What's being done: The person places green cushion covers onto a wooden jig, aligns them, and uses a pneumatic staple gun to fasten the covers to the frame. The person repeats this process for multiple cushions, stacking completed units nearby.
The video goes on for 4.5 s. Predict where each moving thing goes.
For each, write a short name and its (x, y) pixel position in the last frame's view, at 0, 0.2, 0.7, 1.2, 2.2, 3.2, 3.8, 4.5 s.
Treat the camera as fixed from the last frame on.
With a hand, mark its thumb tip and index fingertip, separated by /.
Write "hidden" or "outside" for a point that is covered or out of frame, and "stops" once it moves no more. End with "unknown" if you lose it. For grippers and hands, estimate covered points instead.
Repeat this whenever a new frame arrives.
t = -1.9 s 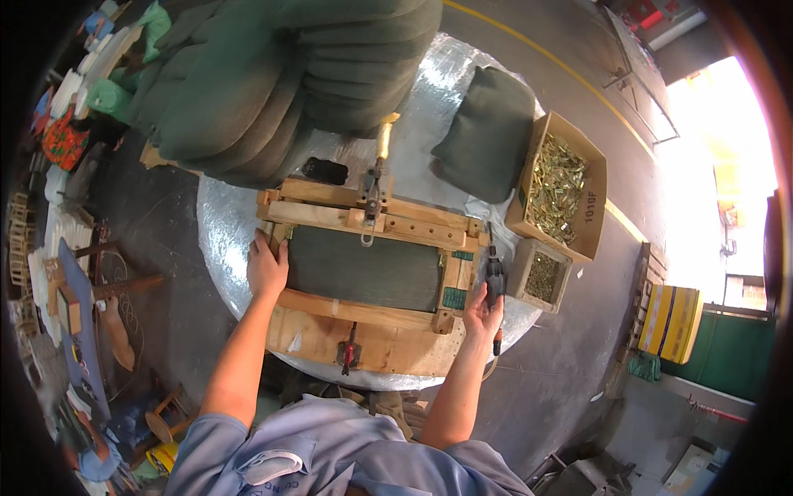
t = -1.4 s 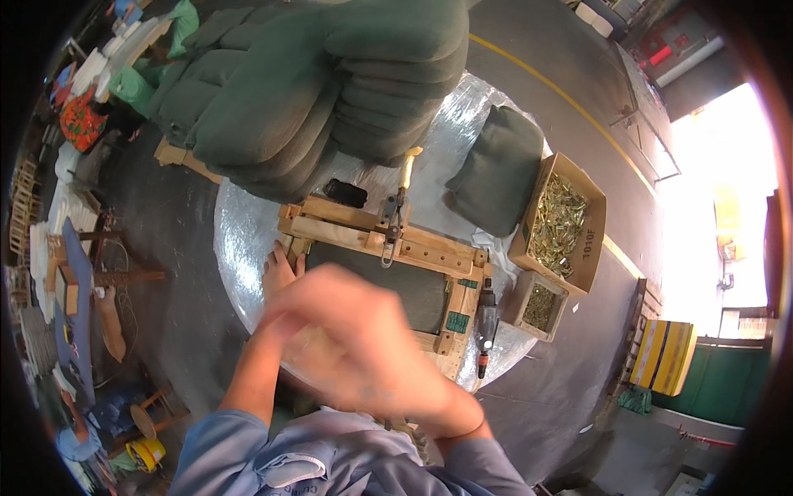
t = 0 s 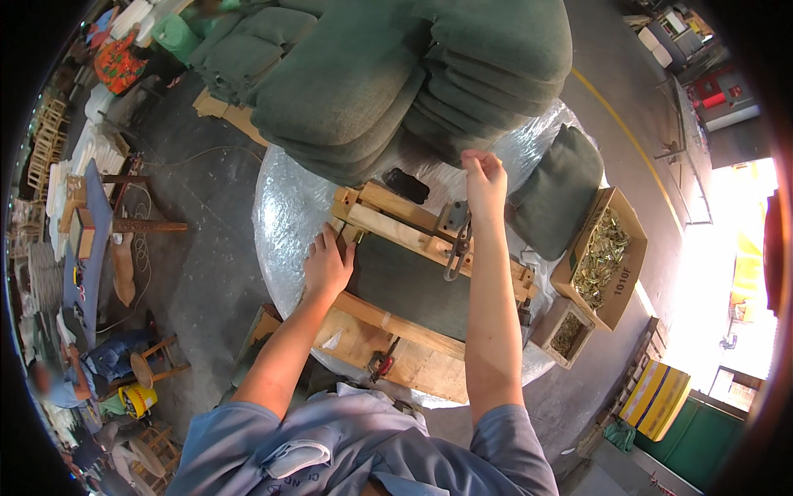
green cushion: (411, 285) (411, 285) (411, 285) (411, 285) (411, 285) (411, 285) (424, 288) (437, 291)
long wooden bar with holes: (430, 247) (430, 247) (430, 247) (430, 247) (430, 247) (430, 247) (444, 240) (381, 276)
yellow-handled toggle clamp: (463, 223) (461, 223) (458, 220) (465, 210) (475, 207) stops
left hand: (351, 246)/(324, 224) (349, 246)/(323, 225) (349, 244)/(322, 222) (351, 245)/(324, 224) (371, 243)/(343, 216) (348, 284)/(335, 252) (417, 246)/(420, 219) (378, 303)/(403, 275)
right hand: (467, 158)/(464, 156) (475, 153)/(475, 150) (468, 147)/(477, 151) (478, 136)/(495, 145) (407, 340)/(399, 342) (404, 332)/(412, 332) (447, 306)/(427, 312) (455, 291)/(461, 291)

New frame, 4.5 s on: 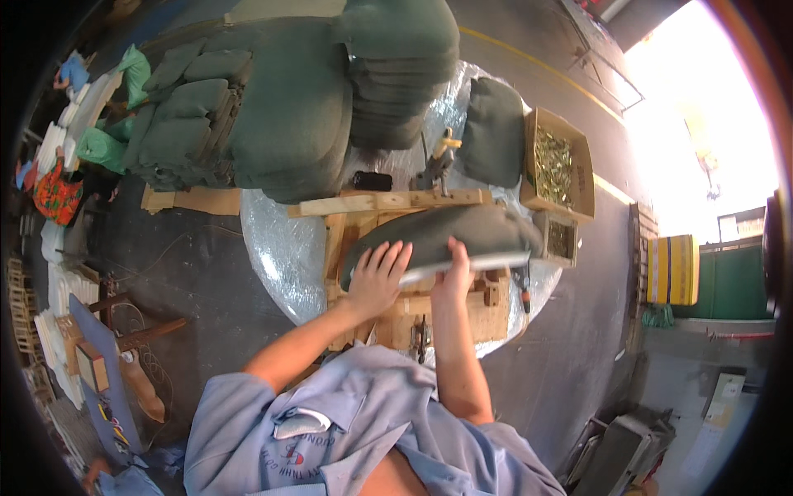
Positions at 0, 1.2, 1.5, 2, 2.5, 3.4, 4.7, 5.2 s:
green cushion: (440, 242) (567, 98) (498, 119) (495, 120) (498, 112) (498, 120) stops
green cushion: (399, 25) (399, 25) (399, 25) (399, 25) (399, 25) (402, 10) (463, 275) (436, 348)
left hand: (396, 283)/(407, 248) (472, 231)/(473, 209) (384, 311)/(385, 307) (361, 303)/(361, 299) (363, 314)/(362, 309) (371, 36)/(367, 68) (302, 298)/(287, 259) (314, 329)/(339, 314)
right hand: (453, 241)/(457, 241) (536, 168)/(537, 167) (497, 160)/(502, 174) (514, 167)/(506, 176) (514, 157)/(504, 159) (458, 331)/(456, 327) (562, 309)/(527, 257) (501, 356)/(485, 314)

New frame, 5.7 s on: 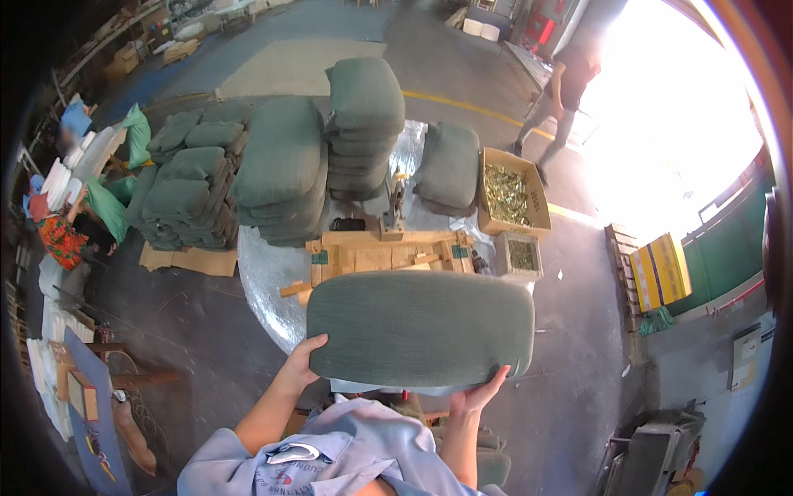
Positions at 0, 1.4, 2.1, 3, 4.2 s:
green cushion: (419, 327) (437, 278) (399, 277) (398, 271) (388, 284)
left hand: (322, 335)/(338, 326) (360, 310)/(342, 291) (309, 302)/(298, 294) (465, 281)/(461, 275) (449, 276)/(447, 258)
right hand: (508, 368)/(492, 344) (500, 295)/(485, 290) (444, 289)/(433, 287) (454, 269)/(460, 248) (461, 269)/(461, 276)

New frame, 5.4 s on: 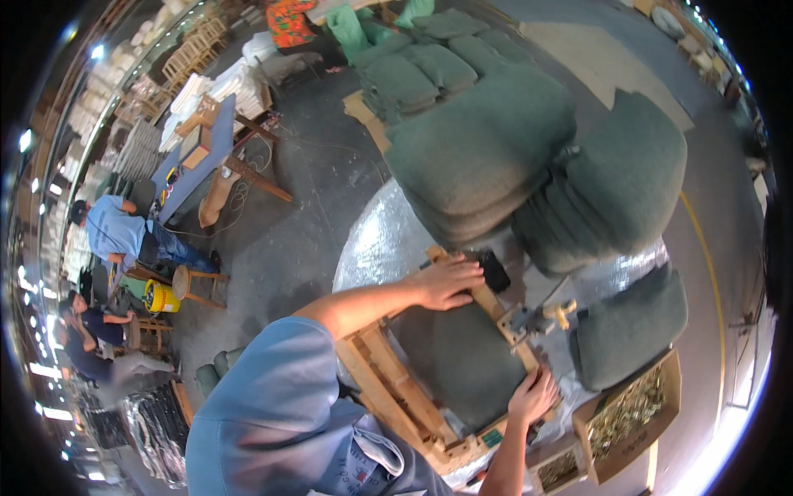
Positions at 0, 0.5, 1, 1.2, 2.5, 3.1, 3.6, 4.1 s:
long wooden bar with holes: (387, 403) (387, 403) (387, 403) (387, 403) (390, 396) (462, 372) (475, 361) (475, 361)
red-handled toggle clamp: hidden hidden hidden hidden (389, 418) (404, 399) stops
left hand: (469, 301)/(483, 278) (478, 301)/(489, 277) (475, 298)/(480, 283) (480, 295)/(485, 282) (373, 399)/(397, 388) (444, 372)/(476, 363) (410, 377)/(427, 371) (409, 378)/(428, 373)
right hand: (537, 372)/(544, 367) (538, 371)/(545, 366) (531, 375)/(537, 370) (536, 374)/(542, 370) (384, 416)/(395, 424) (378, 406)/(385, 410) (374, 403)/(377, 404) (369, 406)/(370, 407)

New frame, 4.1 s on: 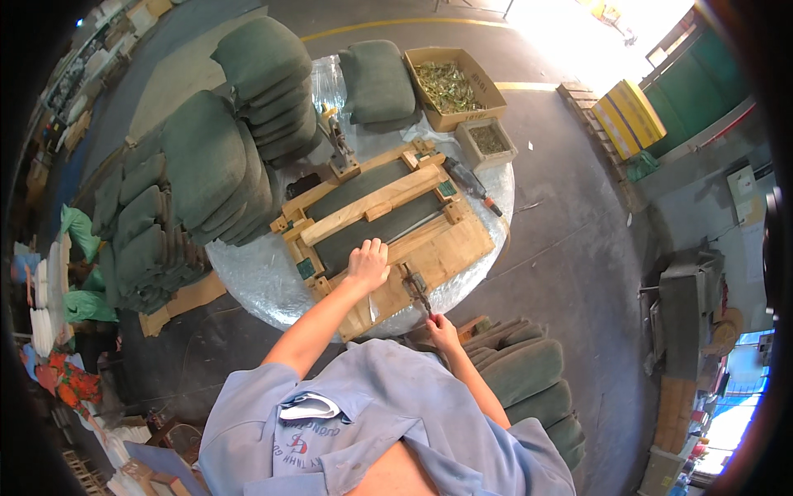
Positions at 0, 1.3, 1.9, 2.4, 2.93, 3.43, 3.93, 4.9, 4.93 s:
red-handled toggle clamp: (416, 286) (402, 265) (394, 266) (392, 267) (393, 270) (398, 266) (394, 270) (413, 285) (413, 285)
left hand: (387, 270)/(382, 252) (381, 262)/(376, 225) (389, 266)/(379, 233) (384, 265)/(376, 230) (388, 266)/(377, 233) (391, 264)/(384, 231) (389, 263)/(387, 231) (291, 257)/(299, 269) (291, 256)/(299, 269)
right hand: (425, 319)/(427, 320) (402, 256)/(407, 267) (394, 253)/(397, 265) (387, 251)/(395, 264) (393, 261)/(401, 271) (394, 251)/(402, 262) (390, 257)/(399, 264) (459, 178)/(459, 186) (459, 178)/(460, 186)

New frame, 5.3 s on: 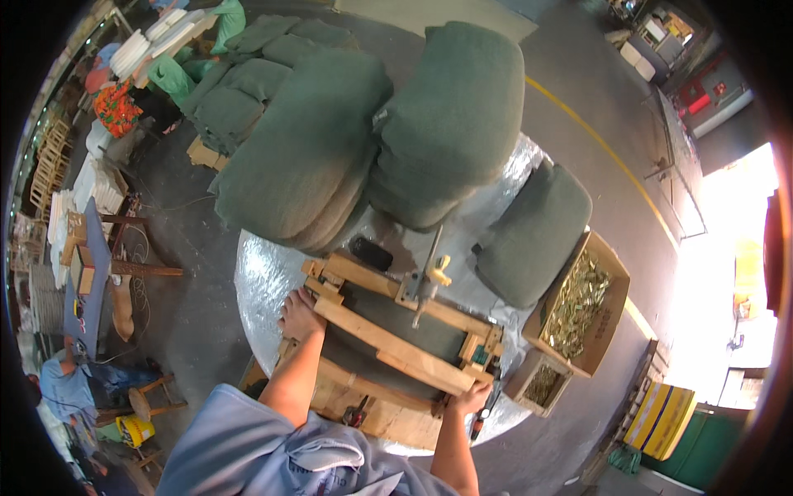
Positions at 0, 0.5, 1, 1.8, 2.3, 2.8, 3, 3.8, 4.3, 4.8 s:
long wooden bar with holes: (392, 346) (394, 331) (392, 337) (391, 331) (383, 329) (388, 313) (385, 310) (393, 315) (388, 319) (391, 325)
left hand: (302, 288)/(299, 295) (298, 269)/(297, 277) (300, 277)/(299, 286) (305, 280)/(306, 286) (316, 286)/(310, 284) (309, 283)/(308, 286) (309, 283)/(308, 286) (308, 280)/(309, 286) (309, 281)/(309, 285) (293, 277)/(290, 274)
right hand: (484, 381)/(484, 380) (486, 371)/(487, 371) (461, 304)/(464, 301) (434, 335)/(447, 323) (410, 360)/(410, 331) (415, 328)/(418, 318) (412, 330)/(419, 314) (423, 364)/(427, 341) (417, 355)/(423, 335) (461, 338)/(468, 324)

